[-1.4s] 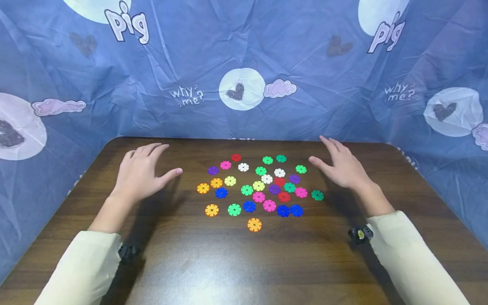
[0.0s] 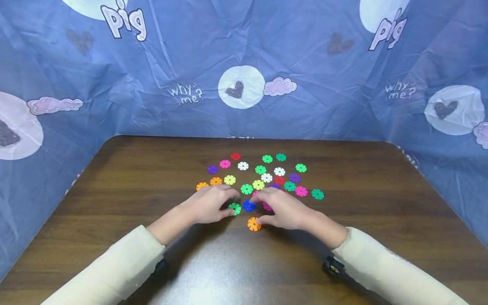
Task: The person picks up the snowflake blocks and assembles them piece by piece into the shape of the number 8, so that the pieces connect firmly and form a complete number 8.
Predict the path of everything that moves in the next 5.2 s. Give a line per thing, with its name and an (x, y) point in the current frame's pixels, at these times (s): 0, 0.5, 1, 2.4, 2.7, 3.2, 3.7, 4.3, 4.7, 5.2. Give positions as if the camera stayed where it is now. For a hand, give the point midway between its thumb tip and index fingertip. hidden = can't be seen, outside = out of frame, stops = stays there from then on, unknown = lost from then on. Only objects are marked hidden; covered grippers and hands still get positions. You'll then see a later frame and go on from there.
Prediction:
green snowflake block: (235, 208) (235, 208) (235, 209) (240, 205) (241, 206) (239, 199) (238, 200) (239, 214) (238, 220) (227, 213)
orange snowflake block: (254, 224) (254, 224) (254, 225) (253, 206) (252, 209) (248, 197) (247, 197) (248, 207) (246, 210) (233, 203)
right hand: (250, 211) (248, 222) (249, 223) (249, 200) (248, 201) (245, 190) (248, 191) (246, 199) stops

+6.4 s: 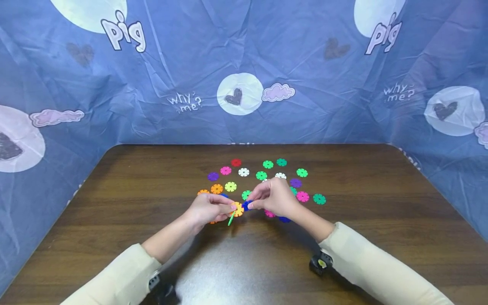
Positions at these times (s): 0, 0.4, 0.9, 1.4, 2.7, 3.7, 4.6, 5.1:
green snowflake block: (231, 219) (231, 216) (236, 222) (241, 227) stops
orange snowflake block: (237, 209) (236, 206) (239, 211) (241, 216) stops

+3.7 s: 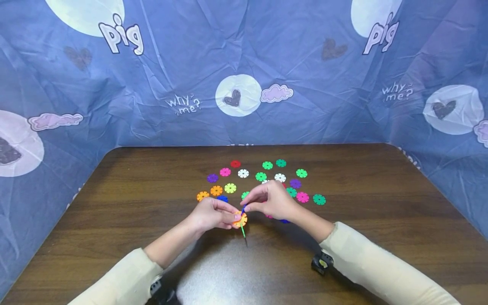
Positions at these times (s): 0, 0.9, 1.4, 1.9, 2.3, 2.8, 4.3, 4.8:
green snowflake block: (243, 230) (243, 230) (241, 229) (238, 229) (239, 229) (243, 229) (238, 222) (234, 219)
orange snowflake block: (241, 219) (240, 219) (240, 218) (238, 217) (239, 217) (240, 218) (237, 211) (234, 208)
blue snowflake block: (243, 210) (243, 210) (243, 210) (243, 209) (244, 209) (243, 209) (241, 201) (239, 199)
pink snowflake block: (268, 215) (268, 215) (268, 215) (268, 215) (268, 215) (268, 215) (270, 210) (260, 194)
right hand: (241, 204) (241, 204) (241, 204) (240, 204) (241, 204) (241, 201) (265, 209) (258, 190)

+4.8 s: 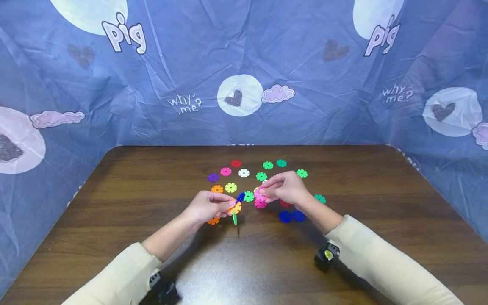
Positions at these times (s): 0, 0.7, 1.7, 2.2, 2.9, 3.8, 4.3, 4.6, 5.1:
green snowflake block: (235, 219) (235, 222) (236, 226) (239, 212) (251, 236) (241, 235) (237, 231) stops
orange snowflake block: (235, 208) (236, 211) (238, 215) (238, 201) (242, 227) (234, 225) (230, 221) stops
blue snowflake block: (240, 198) (243, 202) (246, 207) (244, 191) (242, 217) (235, 214) (233, 210) stops
pink snowflake block: (261, 194) (255, 195) (254, 201) (250, 184) (244, 207) (238, 204) (236, 201) stops
blue snowflake block: (286, 217) (286, 217) (286, 217) (286, 217) (286, 217) (286, 217) (286, 217) (285, 216) (261, 201)
right hand: (259, 190) (252, 190) (249, 196) (248, 181) (244, 199) (255, 198) (278, 213) (279, 213) (258, 199)

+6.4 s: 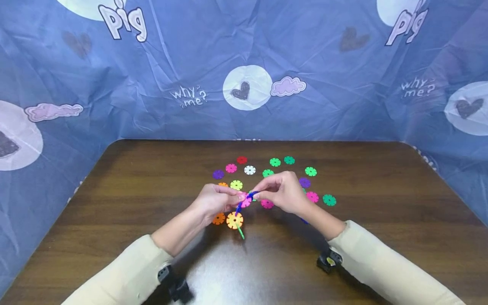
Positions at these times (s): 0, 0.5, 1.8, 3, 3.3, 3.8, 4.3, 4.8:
green snowflake block: (241, 232) (258, 239) (252, 235) (249, 239) (248, 240) (245, 246) (244, 241) (267, 233)
orange snowflake block: (235, 220) (249, 230) (241, 228) (238, 230) (238, 231) (236, 236) (236, 231) (254, 230)
blue snowflake block: (239, 208) (249, 217) (239, 217) (238, 218) (239, 218) (238, 224) (236, 219) (249, 219)
pink snowflake block: (245, 200) (250, 207) (238, 207) (239, 207) (240, 208) (241, 213) (239, 208) (244, 209)
blue snowflake block: (252, 195) (257, 199) (244, 198) (246, 199) (247, 200) (250, 206) (248, 201) (248, 198)
blue snowflake block: (304, 221) (304, 221) (307, 217) (272, 196) (262, 195) (261, 201) (257, 198) (252, 189)
left hand: (243, 194) (248, 200) (235, 200) (238, 201) stops
right hand: (251, 193) (256, 196) (299, 210) (269, 191) (258, 189) (256, 195) (252, 189) (254, 185)

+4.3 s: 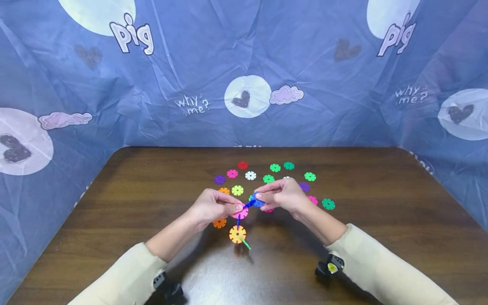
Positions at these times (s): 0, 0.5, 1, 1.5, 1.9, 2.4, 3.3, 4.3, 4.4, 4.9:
green snowflake block: (246, 243) (268, 236) (278, 245) (275, 244) (272, 242) (267, 243) (264, 250) (264, 251) (266, 251) (274, 249)
orange snowflake block: (237, 234) (255, 232) (266, 246) (262, 245) (260, 243) (254, 245) (251, 250) (250, 250) (253, 251) (260, 251)
blue snowflake block: (238, 222) (250, 221) (258, 236) (254, 237) (251, 236) (246, 237) (243, 241) (243, 241) (245, 241) (251, 243)
pink snowflake block: (240, 211) (246, 212) (251, 227) (246, 228) (243, 227) (238, 229) (236, 232) (236, 231) (238, 232) (242, 234)
blue snowflake block: (249, 204) (249, 201) (251, 216) (246, 217) (243, 216) (237, 217) (237, 220) (239, 218) (240, 220) (241, 222)
blue snowflake block: (258, 200) (253, 192) (253, 206) (247, 206) (243, 205) (239, 207) (239, 210) (243, 209) stops
pink snowflake block: (268, 209) (268, 209) (268, 209) (268, 209) (268, 209) (268, 207) (253, 203) (248, 202) stops
right hand: (253, 193) (254, 188) (254, 200) (248, 199) (253, 195) (263, 207) (250, 200) (246, 200) stops

